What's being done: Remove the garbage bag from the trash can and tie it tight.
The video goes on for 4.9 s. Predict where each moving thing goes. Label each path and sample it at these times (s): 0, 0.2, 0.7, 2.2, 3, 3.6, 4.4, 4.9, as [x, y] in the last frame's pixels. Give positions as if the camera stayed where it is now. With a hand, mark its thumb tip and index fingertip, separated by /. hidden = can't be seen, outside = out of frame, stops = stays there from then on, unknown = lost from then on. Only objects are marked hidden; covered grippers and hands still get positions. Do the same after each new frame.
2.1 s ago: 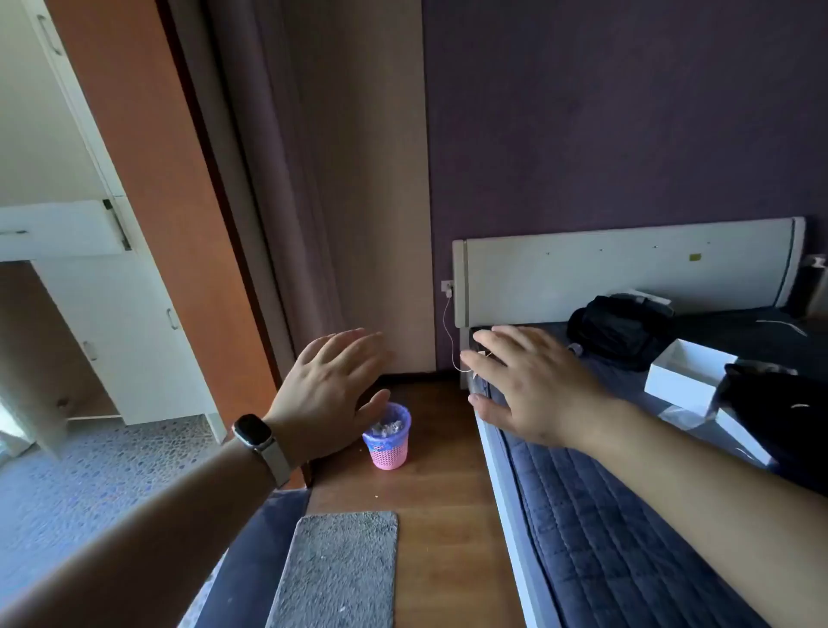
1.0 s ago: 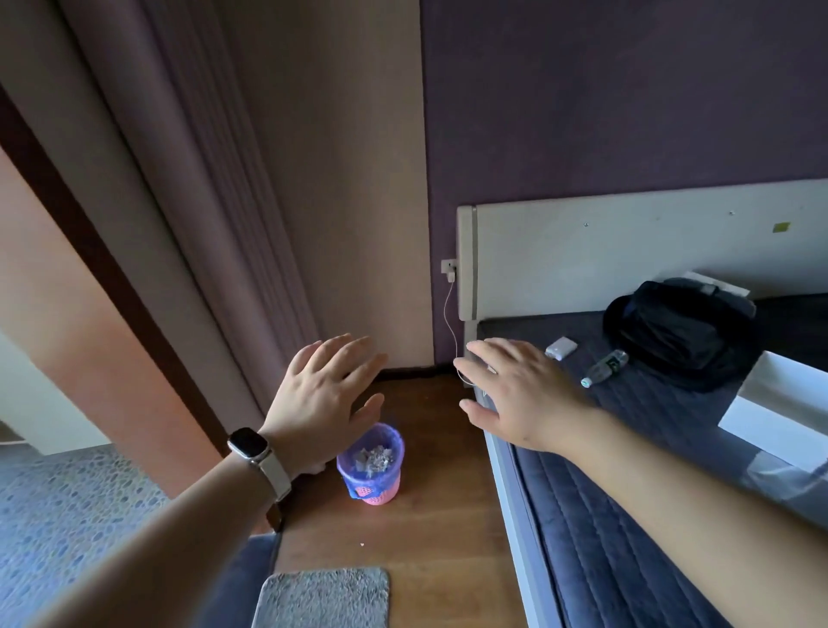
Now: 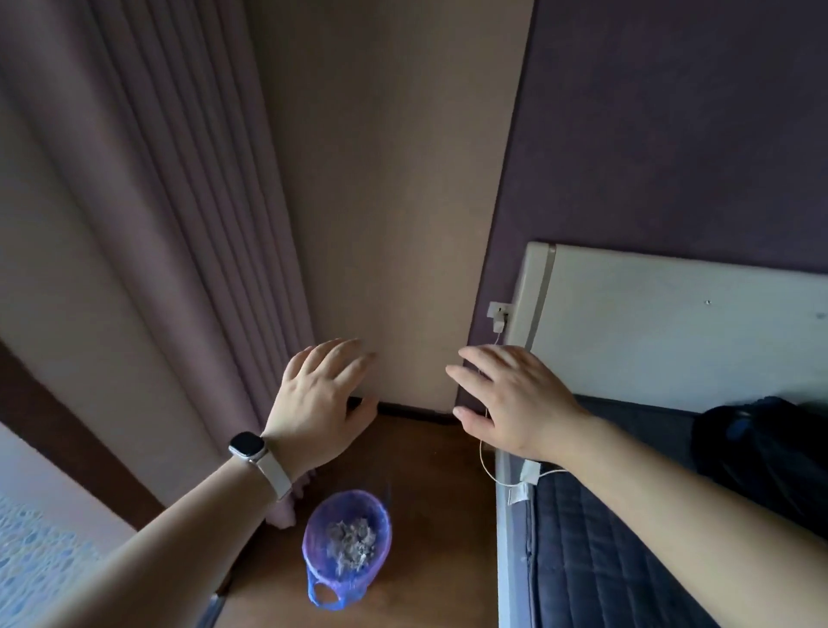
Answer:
left hand: [371, 399]/[372, 360] [356, 355]/[355, 322] [252, 379]/[241, 353] [342, 566]/[327, 565] [329, 601]/[320, 614] [327, 576]/[328, 581] [308, 570]/[288, 592] [292, 573]/[296, 578]
right hand: [460, 406]/[457, 369] [419, 359]/[421, 331] [303, 350]/[293, 331] [382, 496]/[363, 490] [379, 490]/[374, 485] [361, 476]/[366, 478] [349, 492]/[346, 482] [341, 491]/[345, 492]

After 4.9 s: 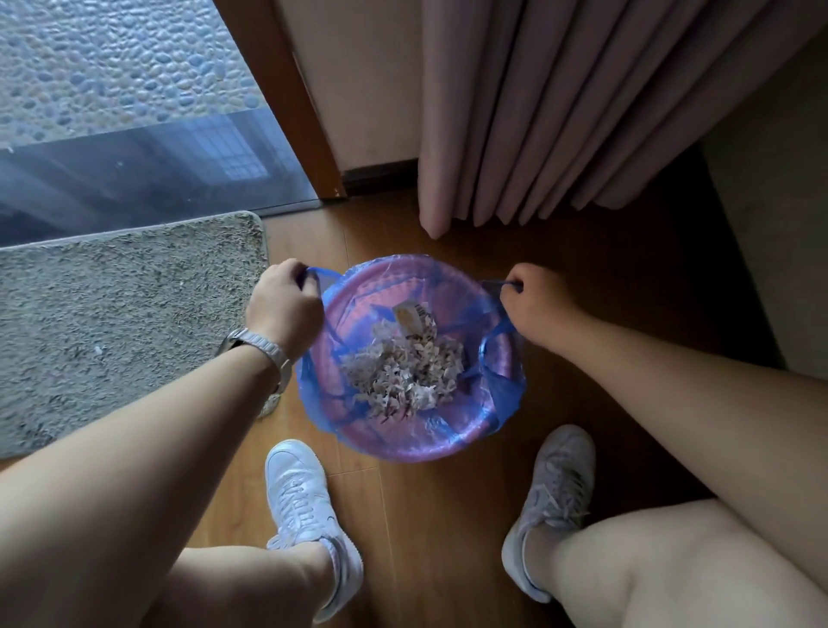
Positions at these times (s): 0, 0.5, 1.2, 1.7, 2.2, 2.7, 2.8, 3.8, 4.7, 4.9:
blue plastic garbage bag: [410, 359] [408, 348] [417, 320] [417, 322] [414, 320] [414, 328] [416, 336] [404, 441] [411, 324] [414, 343]
left hand: [309, 270]/[310, 283] [321, 268]/[333, 277] [383, 261]/[364, 252] [379, 224]/[379, 224] [385, 237]/[390, 228] [322, 287]/[316, 297] [321, 285]/[315, 294] [286, 297]/[271, 306] [418, 189]/[422, 167] [440, 216]/[425, 163]
right hand: [506, 287]/[509, 296] [497, 273]/[499, 285] [482, 285]/[492, 289] [490, 262]/[507, 269] [481, 262]/[490, 270] [527, 368]/[543, 371] [537, 374]/[547, 384] [463, 324]/[485, 356] [429, 212]/[406, 173] [437, 232]/[404, 189]

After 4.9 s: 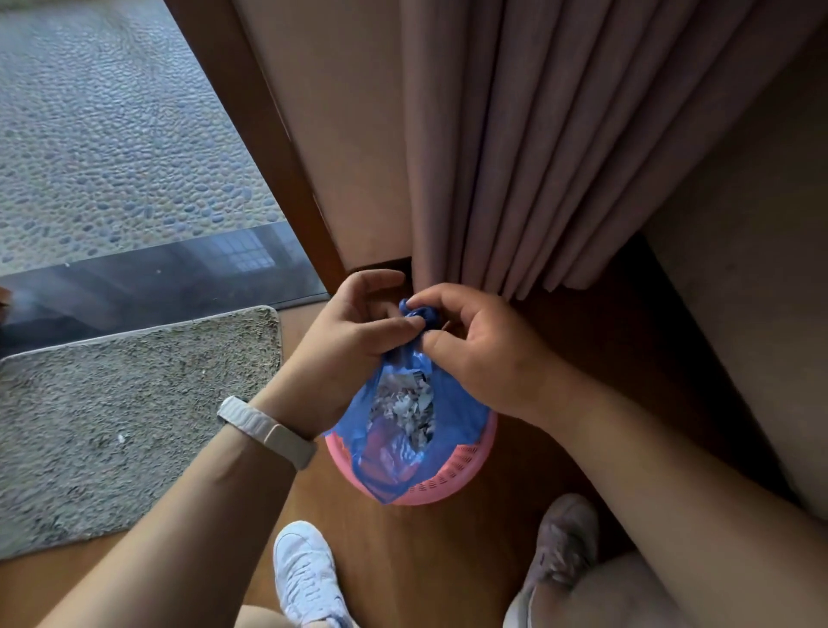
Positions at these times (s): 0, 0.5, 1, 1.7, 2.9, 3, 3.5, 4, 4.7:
blue plastic garbage bag: [409, 412] [409, 413] [418, 416] [404, 409] [412, 391] [416, 390] [416, 382] [381, 351] [396, 390]
left hand: [422, 324]/[411, 287] [389, 290]/[393, 305] [433, 347]/[397, 327] [398, 339]/[387, 313] [392, 312]/[407, 293] [402, 311]/[424, 294] [400, 299]/[402, 297] [286, 310]/[287, 314] [397, 321]/[398, 312]
right hand: [421, 335]/[398, 310] [424, 296]/[421, 308] [448, 296]/[444, 299] [399, 349]/[400, 342] [411, 308]/[409, 309] [418, 301]/[412, 302] [425, 282]/[417, 287] [525, 267]/[515, 271] [404, 299]/[399, 309]

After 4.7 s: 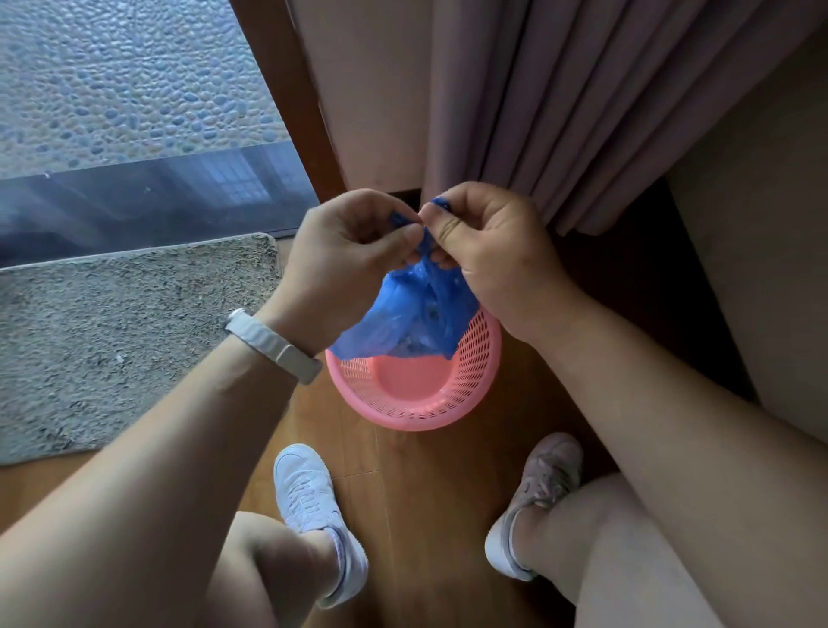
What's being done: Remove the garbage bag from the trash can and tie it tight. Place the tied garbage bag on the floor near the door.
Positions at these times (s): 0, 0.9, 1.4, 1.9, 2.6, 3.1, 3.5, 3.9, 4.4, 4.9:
blue plastic garbage bag: [411, 308] [458, 356] [459, 333] hidden hidden hidden hidden hidden hidden hidden
left hand: [416, 235]/[419, 224] [419, 135]/[411, 158] [447, 138]/[455, 119] unknown
right hand: [427, 209]/[422, 218] [429, 260]/[447, 269] [437, 266]/[451, 249] unknown

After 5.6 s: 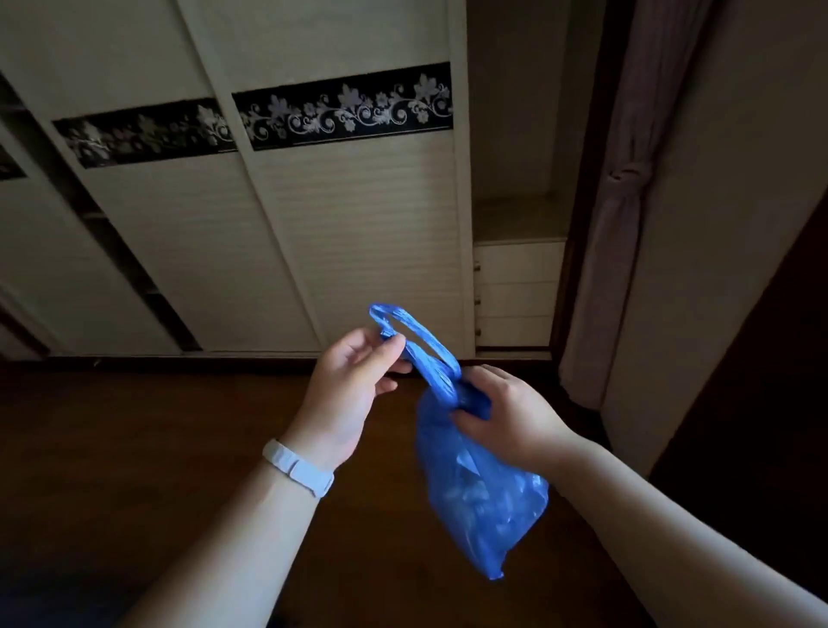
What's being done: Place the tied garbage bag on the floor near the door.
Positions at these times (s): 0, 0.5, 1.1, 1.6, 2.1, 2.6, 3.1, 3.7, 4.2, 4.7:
blue plastic garbage bag: [477, 479] [393, 358] [250, 274] [197, 263] [161, 227] [94, 246] outside outside outside outside
left hand: [400, 339]/[405, 337] [320, 269]/[326, 265] [198, 215]/[201, 212] [142, 217]/[147, 217] [103, 193]/[108, 190] [27, 219]/[32, 218] outside outside outside outside
right hand: [453, 414]/[451, 383] [377, 322]/[371, 304] [254, 258]/[252, 247] [188, 253]/[185, 246] [143, 226]/[138, 223] [74, 243]/[68, 239] outside outside outside outside

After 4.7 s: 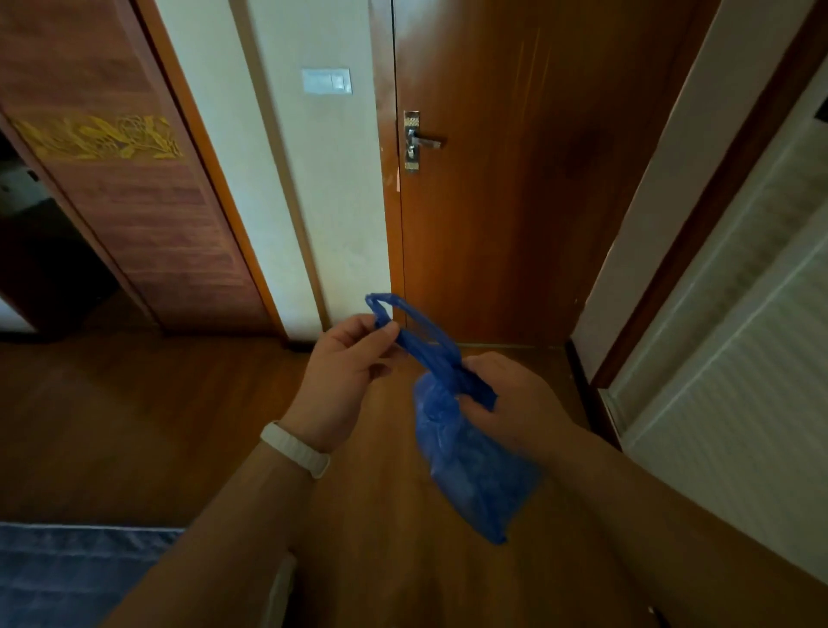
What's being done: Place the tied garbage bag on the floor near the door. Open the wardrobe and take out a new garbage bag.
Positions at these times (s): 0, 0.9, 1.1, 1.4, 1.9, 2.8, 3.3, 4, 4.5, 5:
blue plastic garbage bag: [471, 456] [382, 304] [383, 288] [365, 279] [342, 271] [369, 343] [369, 339] [384, 337] stops
left hand: [390, 326]/[403, 326] [346, 199]/[350, 198] [343, 187]/[347, 185] [331, 184]/[333, 182] [312, 187]/[316, 188] [348, 298]/[350, 298] [347, 305]/[344, 305] [330, 229]/[333, 227] [351, 186]/[358, 186] [426, 186]/[442, 185]
right hand: [458, 395]/[456, 374] [371, 249]/[369, 243] [369, 232]/[366, 225] [354, 223]/[353, 219] [328, 222]/[329, 222] [362, 316]/[361, 313] [366, 310]/[369, 309] [353, 231]/[361, 233] [372, 182]/[386, 185] [443, 194]/[463, 195]

